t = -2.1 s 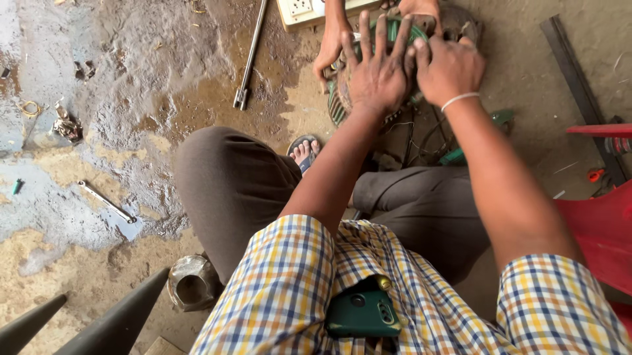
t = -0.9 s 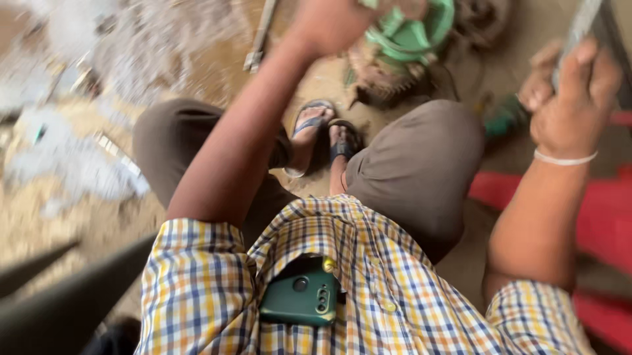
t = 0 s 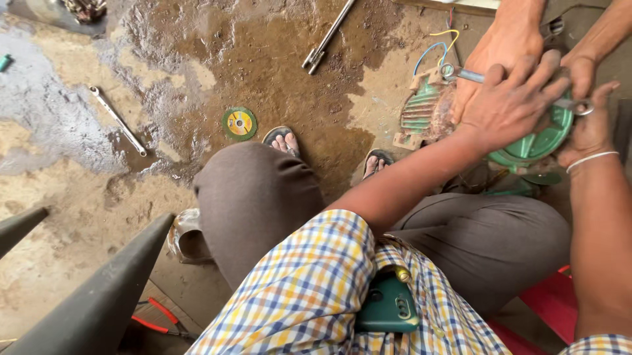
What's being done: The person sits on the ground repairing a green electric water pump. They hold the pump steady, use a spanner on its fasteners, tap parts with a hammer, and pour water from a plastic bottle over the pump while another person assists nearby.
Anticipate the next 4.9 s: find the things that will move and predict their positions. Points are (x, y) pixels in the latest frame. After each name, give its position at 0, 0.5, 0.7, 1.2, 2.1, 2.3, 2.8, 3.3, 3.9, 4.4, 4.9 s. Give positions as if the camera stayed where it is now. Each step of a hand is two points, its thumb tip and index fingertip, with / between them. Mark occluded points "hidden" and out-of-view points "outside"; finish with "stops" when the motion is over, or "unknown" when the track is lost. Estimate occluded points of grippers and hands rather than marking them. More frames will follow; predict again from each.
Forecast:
green electric water pump: (494, 123) (403, 59) (395, 57) (384, 52) (392, 91) (390, 93) (386, 89) (393, 76) (373, 61) stops
offset ring spanner: (515, 89) (336, 58) (315, 46) (304, 10) (311, 17) (323, 29) (326, 46) (306, 53) (261, 54) (199, 81) (169, 97)
left hand: (541, 108)/(557, 74) outside outside outside (347, 20)/(337, 13) (353, 33)/(340, 19) (331, 58)/(324, 45) (313, 41)/(307, 55) (268, 49)/(268, 58) (193, 42)/(200, 44) (186, 95)/(170, 58)
right hand: (619, 82)/(547, 76) (413, 71)/(435, 32) (378, 66)/(387, 38) (308, 59)/(309, 28) (313, 117)/(312, 109) (308, 122)/(307, 113) (320, 138)/(322, 122) (344, 120)/(341, 99) (613, 155)/outside (454, 220)/(456, 218) (381, 193)/(385, 193)

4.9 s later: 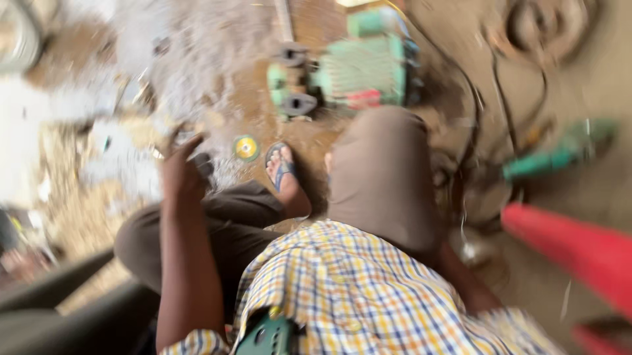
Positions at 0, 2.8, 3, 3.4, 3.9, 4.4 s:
offset ring spanner: (183, 150) (231, 151) stops
right hand: (415, 198)/(420, 198) outside outside (336, 34)/(341, 25) outside outside

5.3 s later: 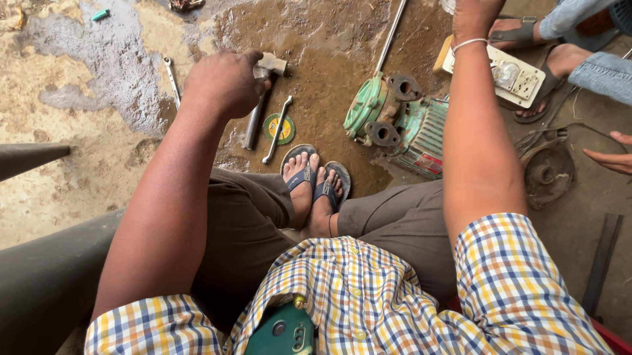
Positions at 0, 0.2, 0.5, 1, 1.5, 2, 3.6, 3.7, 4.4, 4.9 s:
clear plastic bottle: hidden outside (443, 53) (369, 115) (369, 136) (403, 164) (410, 142) (410, 142) (410, 139) (413, 137)
left hand: (268, 84)/(254, 55) (284, 77)/(276, 44) (398, 64)/(380, 38) (358, 85)/(361, 82) (383, 119)/(386, 123) (374, 91)/(380, 78) unknown

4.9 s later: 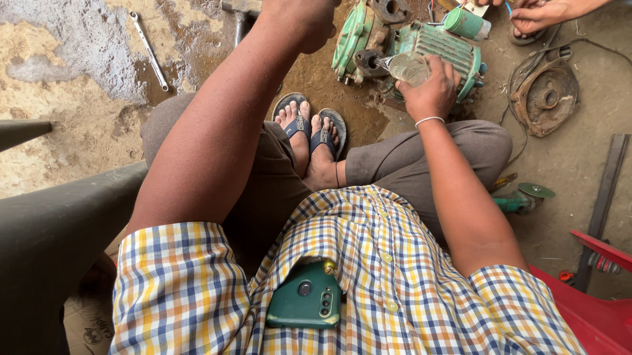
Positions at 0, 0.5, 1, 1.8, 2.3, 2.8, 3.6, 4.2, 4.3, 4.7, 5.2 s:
metal hammer: (240, 28) (240, 28) (240, 28) (240, 28) (240, 28) (240, 28) (189, 17) (231, 35) (235, 33) (270, 44) (316, 54)
clear plastic bottle: (406, 67) (404, 66) (399, 68) (397, 67) (384, 64) (441, 62) (468, 31) (472, 28) (481, 24) (475, 24) (473, 22)
left hand: (328, 25)/(330, 7) (325, 27)/(326, 8) (320, 30)/(319, 7) (312, 31)/(298, 21) (251, 40)/(245, 39) (252, 75)/(225, 54) (217, 31)/(204, 36) (258, 52)/(248, 54) (266, 51)/(254, 53) (298, 61)/(288, 64) (325, 78)/(316, 73)
right hand: (397, 83)/(424, 56) (399, 84)/(421, 58) (396, 85)/(414, 58) (397, 80)/(411, 53) (400, 74)/(405, 46) (425, 79)/(454, 48) (445, 31)/(468, 12) (449, 20)/(476, 1) (454, 14)/outside (451, 10)/outside (457, 4)/outside

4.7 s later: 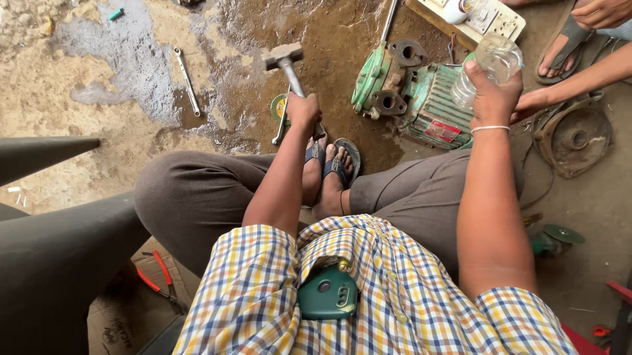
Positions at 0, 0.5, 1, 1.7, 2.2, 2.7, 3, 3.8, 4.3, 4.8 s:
offset ring spanner: (282, 116) (282, 116) (282, 116) (299, 92) (325, 77) (338, 54) (358, 73) (369, 55) (360, 71) (318, 70)
metal hammer: (292, 79) (334, 88) (255, 86) (242, 95) stops
clear plastic bottle: (488, 67) (483, 65) (518, 23) (500, 27) outside hidden hidden hidden hidden hidden
left hand: (319, 92)/(309, 94) (343, 108)/(335, 103) (273, 108)/(258, 103) (307, 102)/(305, 94) (335, 67)/(350, 83) (345, 67)/(342, 57) (360, 86)/(364, 74) (363, 76)/(363, 79) (356, 97)/(357, 80) (329, 86)/(322, 79)
right hand: (464, 54)/(496, 34) (470, 49)/(502, 29) (532, 3)/outside (508, 17)/(507, 3) (514, 4)/outside (440, 99)/(451, 73) (436, 112)/(452, 87) (435, 111)/(449, 86) (439, 117)/(451, 95) (443, 113)/(455, 87)

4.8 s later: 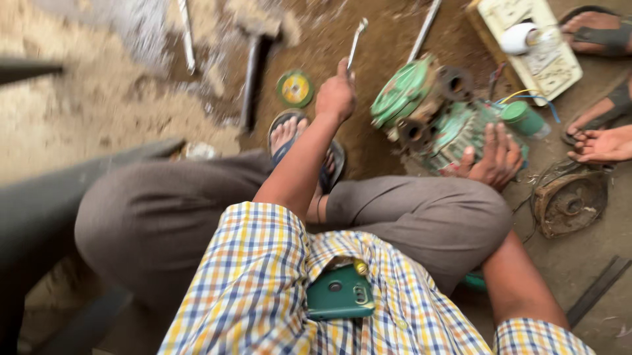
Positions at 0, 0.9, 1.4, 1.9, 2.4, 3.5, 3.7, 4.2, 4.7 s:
offset ring spanner: (351, 61) (365, 110) (358, 117) (353, 130) (358, 134) (396, 85) (386, 95) (381, 98) (371, 106)
left hand: (355, 76)/(349, 64) (363, 133)/(367, 129) (353, 127)/(356, 121) (347, 139)/(356, 114) (348, 148)/(357, 122) (387, 114)/(390, 109) (388, 105)/(391, 90) (380, 102)/(386, 94) (371, 109)/(371, 94)
right hand: (466, 148)/(489, 124) (472, 138)/(493, 115) (469, 141)/(491, 118) (472, 153)/(495, 131) (476, 154)/(500, 133) (472, 152)/(496, 130) (469, 150)/(493, 128) (469, 151)/(490, 131) (471, 157)/(491, 139)

